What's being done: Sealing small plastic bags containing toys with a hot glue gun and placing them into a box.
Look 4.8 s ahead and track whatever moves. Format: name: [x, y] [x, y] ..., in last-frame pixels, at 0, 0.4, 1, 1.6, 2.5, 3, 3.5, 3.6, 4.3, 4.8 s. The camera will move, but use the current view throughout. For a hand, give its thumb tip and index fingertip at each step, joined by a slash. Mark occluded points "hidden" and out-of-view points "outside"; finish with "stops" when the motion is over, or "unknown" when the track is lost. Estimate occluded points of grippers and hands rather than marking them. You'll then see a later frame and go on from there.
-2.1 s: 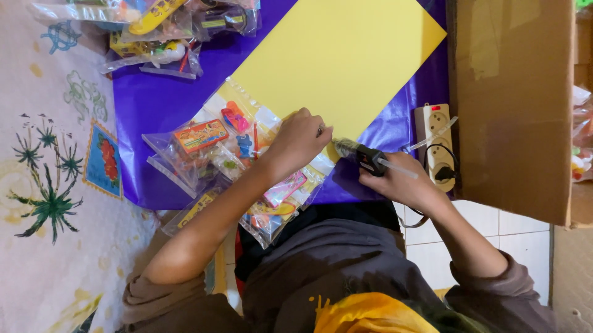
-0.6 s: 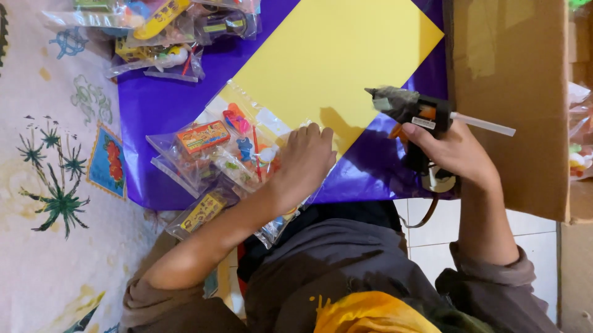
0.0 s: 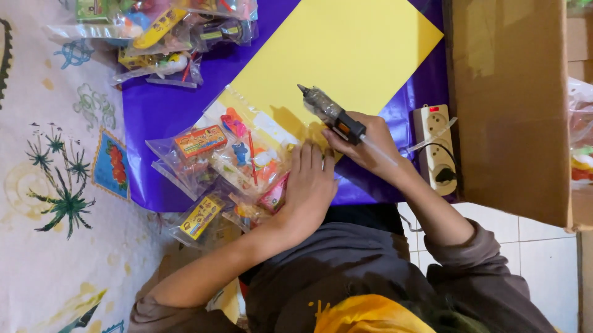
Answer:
black hot glue gun: [337, 118] [314, 117] [320, 123] [380, 117] [390, 163] [376, 165] [373, 165] stops
left hand: [335, 183]/[328, 152] [338, 186]/[328, 156] [340, 186]/[328, 157] [340, 181]/[328, 143] [334, 152]/[330, 157] stops
right hand: [324, 132]/[345, 141] [306, 130]/[324, 130] [313, 139]/[332, 136] [354, 133]/[365, 129] [378, 178]/[378, 179] [369, 183]/[370, 177] [365, 183]/[369, 176] [364, 182]/[369, 176] [362, 181]/[373, 181] [362, 179]/[375, 184]

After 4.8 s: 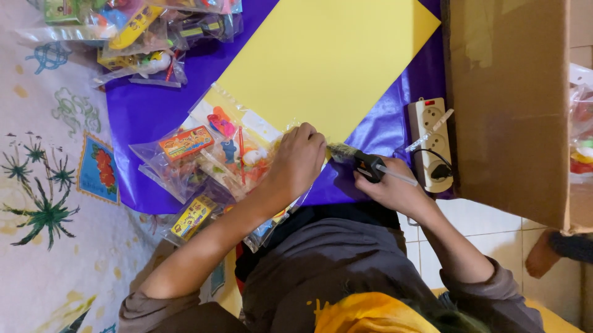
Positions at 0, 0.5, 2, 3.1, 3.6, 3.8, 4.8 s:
black hot glue gun: [362, 162] [364, 164] [362, 123] [335, 131] [357, 119] [358, 119] [360, 126]
left hand: [325, 146]/[320, 147] [324, 147]/[320, 148] [328, 185]/[323, 159] [328, 185]/[324, 159] [330, 169]/[326, 146] [328, 178]/[326, 146] [330, 145]/[310, 129]
right hand: [353, 175]/[366, 180] [353, 176]/[370, 184] [350, 138]/[349, 138] [325, 144]/[340, 147] [344, 132]/[346, 125] [345, 133]/[346, 126] [339, 141]/[347, 140]

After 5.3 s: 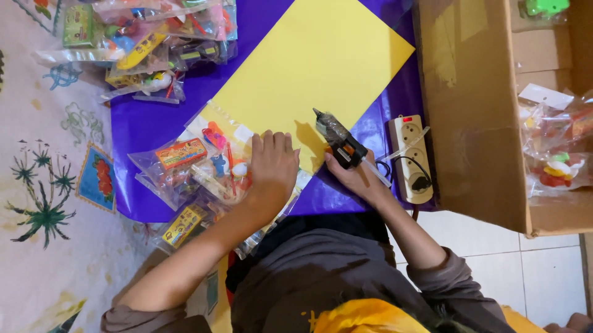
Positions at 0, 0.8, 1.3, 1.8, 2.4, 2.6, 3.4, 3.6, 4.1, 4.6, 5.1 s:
black hot glue gun: [340, 142] [347, 151] [338, 154] [342, 151] [343, 152] [337, 154] [340, 156] [342, 155] [341, 151] [351, 147] [350, 146]
left hand: [298, 148]/[286, 139] [308, 164]/[294, 150] [297, 160]/[292, 156] [294, 161]/[291, 149] [299, 158]/[289, 139] [299, 158]/[288, 138] [306, 164]/[295, 146] [318, 177]/[311, 161] [303, 156]/[295, 144] [284, 145]/[275, 139] [217, 171]/[218, 155]
right hand: [321, 154]/[332, 160] [327, 163]/[335, 167] [325, 172]/[331, 160] [326, 165]/[334, 152] [330, 165]/[333, 153] [325, 166]/[327, 156] [326, 162]/[327, 158] [326, 163]/[330, 159] [323, 164]/[331, 158] [334, 157]/[338, 147] [372, 160]/[358, 131]

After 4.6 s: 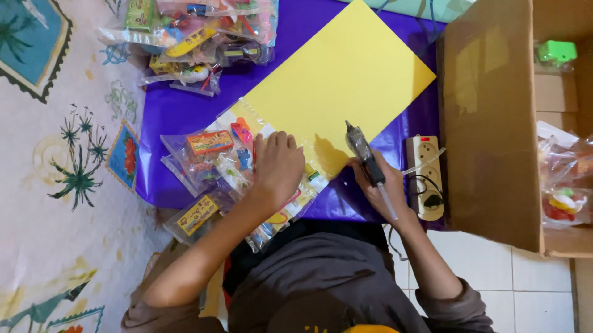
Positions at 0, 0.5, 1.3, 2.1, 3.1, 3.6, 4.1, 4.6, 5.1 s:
left hand: [302, 149]/[292, 143] [242, 162]/[244, 147] [223, 183]/[220, 168] [227, 186]/[228, 173] [299, 195]/[304, 180] [319, 181]/[318, 165] [329, 189]/[314, 166] stops
right hand: [349, 165]/[354, 156] [382, 174]/[372, 145] [307, 192]/[301, 166] [314, 187]/[304, 165] [371, 192]/[369, 184] [385, 193]/[384, 191] [347, 193]/[352, 196] [348, 195]/[354, 200] [336, 187]/[337, 189]

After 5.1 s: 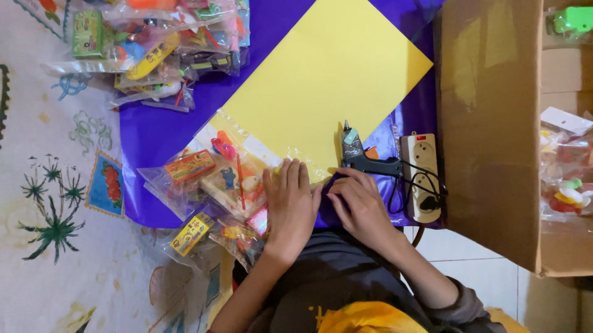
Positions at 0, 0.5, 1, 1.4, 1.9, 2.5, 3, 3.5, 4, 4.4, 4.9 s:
small clear bag of pastel bead toys: hidden hidden hidden hidden hidden [566, 198] [566, 198] [566, 198] [524, 201] outside outside
left hand: [321, 186]/[304, 165] [350, 233]/[336, 200] [345, 236]/[334, 197] [341, 235]/[330, 200] [349, 231]/[335, 211] [482, 264]/[529, 241] [459, 251]/[502, 244] [451, 247]/[502, 247] [450, 247]/[496, 246] [453, 250]/[496, 246] [457, 256]/[497, 243]
right hand: [329, 192]/[330, 194] [382, 198]/[384, 195] [369, 205]/[385, 212] [475, 193]/[480, 193] [592, 205]/outside [569, 216]/[569, 187] [545, 209]/[513, 204] [464, 199]/[443, 195] [447, 187]/[436, 169] [486, 169]/[489, 163] [531, 150]/[522, 123]

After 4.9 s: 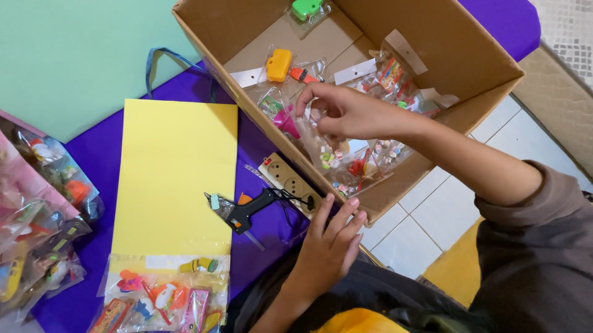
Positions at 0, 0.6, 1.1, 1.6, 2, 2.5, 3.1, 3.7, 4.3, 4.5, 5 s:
small clear bag of pastel bead toys: [322, 146] [292, 223] [293, 260] outside outside outside outside outside outside outside outside
left hand: [360, 236]/[362, 213] [287, 234]/[292, 219] [275, 246]/[276, 240] [256, 288]/[257, 292] [223, 313]/[224, 311] outside outside outside outside/[167, 319] outside/[169, 315] outside/[141, 320]
right hand: [326, 127]/[301, 116] [316, 196]/[287, 172] [304, 234]/[285, 181] [292, 274]/[280, 261] [264, 285]/[254, 276] [233, 302]/[223, 294] outside/[204, 326] [216, 332]/[201, 322] [211, 300]/[200, 296] [212, 292]/[201, 289] [201, 291]/[183, 283]

